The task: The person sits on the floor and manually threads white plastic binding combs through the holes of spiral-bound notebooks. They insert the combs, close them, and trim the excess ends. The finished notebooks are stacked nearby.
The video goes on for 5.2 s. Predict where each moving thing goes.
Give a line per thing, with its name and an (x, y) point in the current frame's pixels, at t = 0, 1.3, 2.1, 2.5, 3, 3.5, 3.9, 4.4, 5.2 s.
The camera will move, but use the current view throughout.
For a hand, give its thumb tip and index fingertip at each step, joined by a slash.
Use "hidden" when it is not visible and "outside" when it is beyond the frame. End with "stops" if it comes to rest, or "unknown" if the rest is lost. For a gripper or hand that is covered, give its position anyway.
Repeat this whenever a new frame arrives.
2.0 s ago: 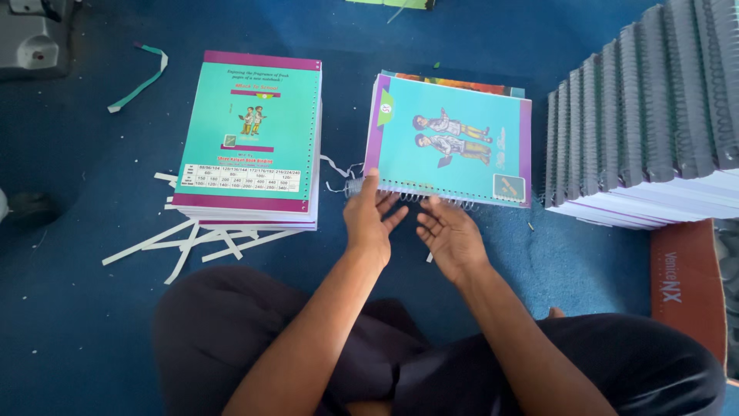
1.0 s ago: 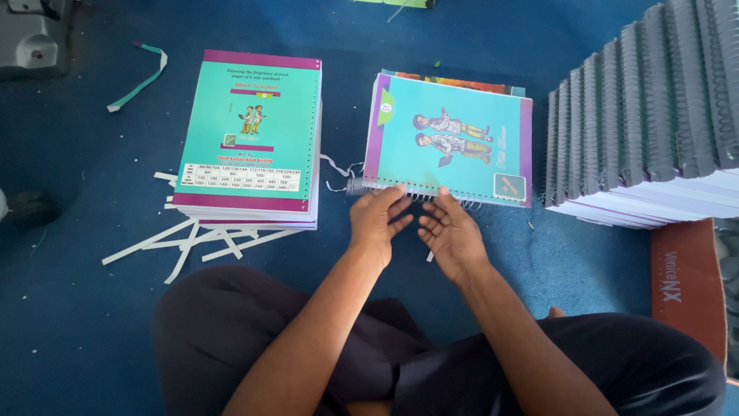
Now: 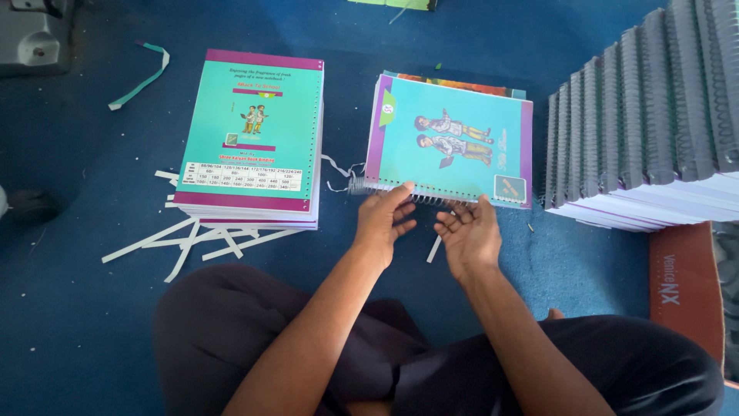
left hand: (408, 186)/(404, 190) (391, 181)/(389, 187) (390, 175)/(391, 187) (385, 180)/(387, 183) (377, 179)/(385, 182) (389, 177)/(393, 187) (408, 185)/(406, 194) (410, 190)/(408, 193) (412, 190)/(410, 194)
right hand: (486, 196)/(461, 196) (465, 191)/(451, 194) (458, 187)/(444, 196) (455, 186)/(441, 197) (443, 192)/(432, 203) (446, 192)/(435, 201) (454, 192)/(443, 197) (484, 191)/(460, 195) (457, 195)/(445, 194)

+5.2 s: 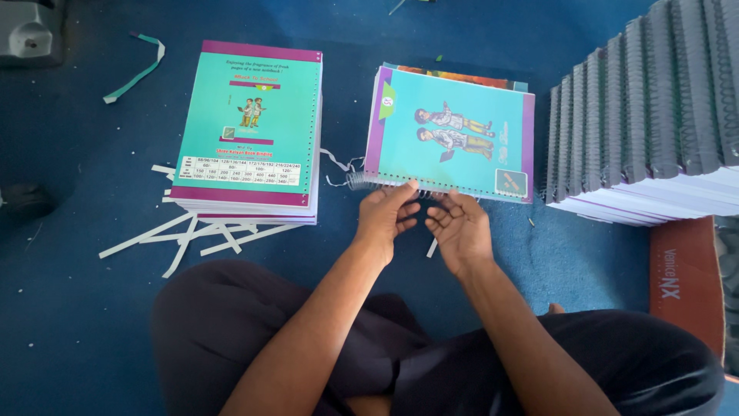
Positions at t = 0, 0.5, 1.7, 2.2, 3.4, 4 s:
left hand: (411, 186)/(409, 190) (409, 182)/(407, 190) (382, 172)/(387, 176) (384, 173)/(388, 181) (395, 171)/(397, 179) (414, 178)/(410, 186)

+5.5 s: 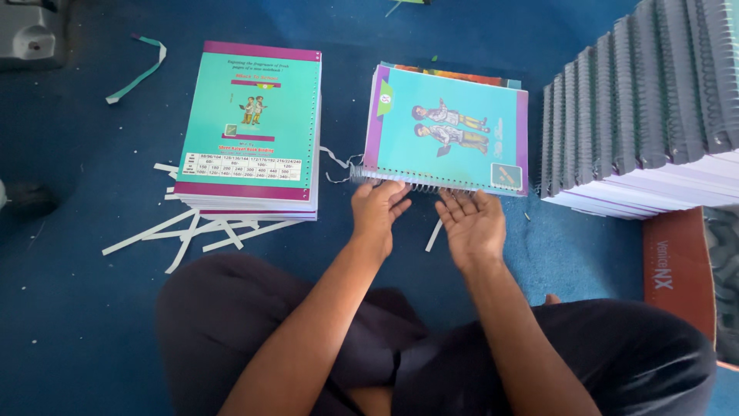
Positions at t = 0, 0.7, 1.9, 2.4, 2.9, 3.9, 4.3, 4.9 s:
left hand: (399, 183)/(395, 173) (398, 179)/(395, 172) (388, 172)/(391, 179) (384, 174)/(388, 174) (391, 172)/(392, 182) (381, 168)/(386, 181) (376, 173)/(383, 178) (385, 172)/(387, 188)
right hand: (483, 193)/(464, 182) (485, 184)/(467, 187) (483, 175)/(458, 183) (457, 180)/(449, 183) (438, 189)/(439, 182) (427, 190)/(426, 185) (431, 187)/(427, 191) (428, 194)/(430, 181)

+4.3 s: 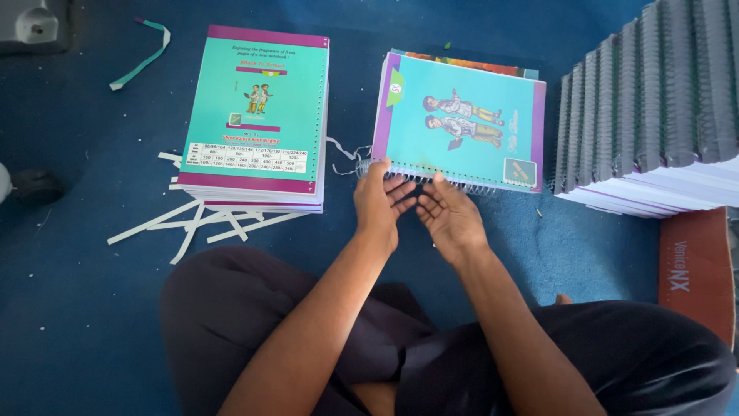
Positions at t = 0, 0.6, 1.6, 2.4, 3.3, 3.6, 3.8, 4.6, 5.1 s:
left hand: (383, 163)/(391, 167) (393, 162)/(395, 178) (403, 168)/(400, 172) (412, 166)/(409, 171) (412, 163)/(410, 172) (411, 163)/(410, 170) (406, 162)/(407, 170) (387, 163)/(392, 162) (389, 166)/(391, 161)
right hand: (440, 177)/(436, 182) (437, 184)/(439, 171) (449, 178)/(443, 176) (473, 166)/(455, 178) (505, 173)/(483, 179) (513, 176)/(487, 184) (506, 179)/(486, 182) (508, 178)/(487, 182) (506, 173)/(482, 179)

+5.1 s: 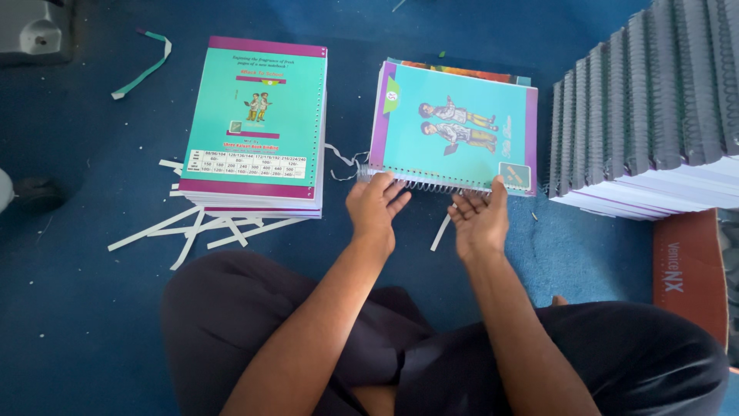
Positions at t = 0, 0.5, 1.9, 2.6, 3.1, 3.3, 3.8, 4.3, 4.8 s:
left hand: (387, 174)/(389, 170) (392, 174)/(389, 173) (388, 168)/(387, 177) (398, 176)/(396, 173) (396, 167)/(394, 176) (396, 168)/(392, 172) (405, 178)/(403, 169) (405, 169)/(401, 178) (400, 173)/(400, 172)
right hand: (501, 181)/(478, 187) (501, 181)/(480, 184) (445, 189)/(446, 178) (447, 179)/(444, 184) (454, 191)/(449, 180) (455, 188)/(448, 181) (460, 177)/(448, 183) (466, 188)/(463, 181) (471, 178)/(462, 185)

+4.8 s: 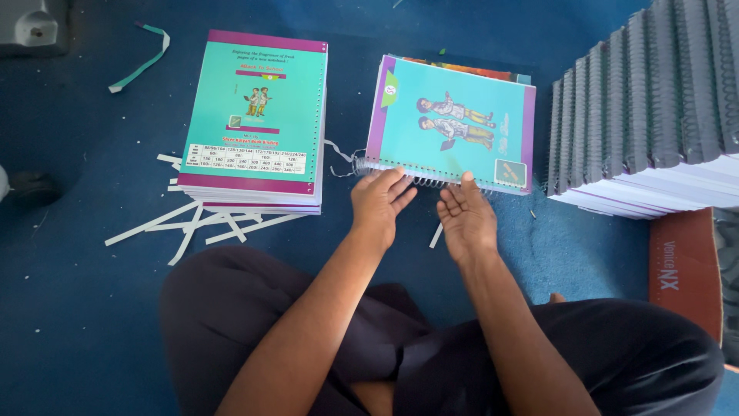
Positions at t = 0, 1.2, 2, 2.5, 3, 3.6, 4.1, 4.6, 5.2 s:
right hand: (469, 174)/(459, 180) (471, 173)/(464, 182) (499, 178)/(477, 187) (503, 177)/(480, 189) (474, 182)/(461, 180) (456, 177)/(450, 184) (439, 182)/(443, 180) (448, 176)/(439, 182) (468, 181)/(459, 180)

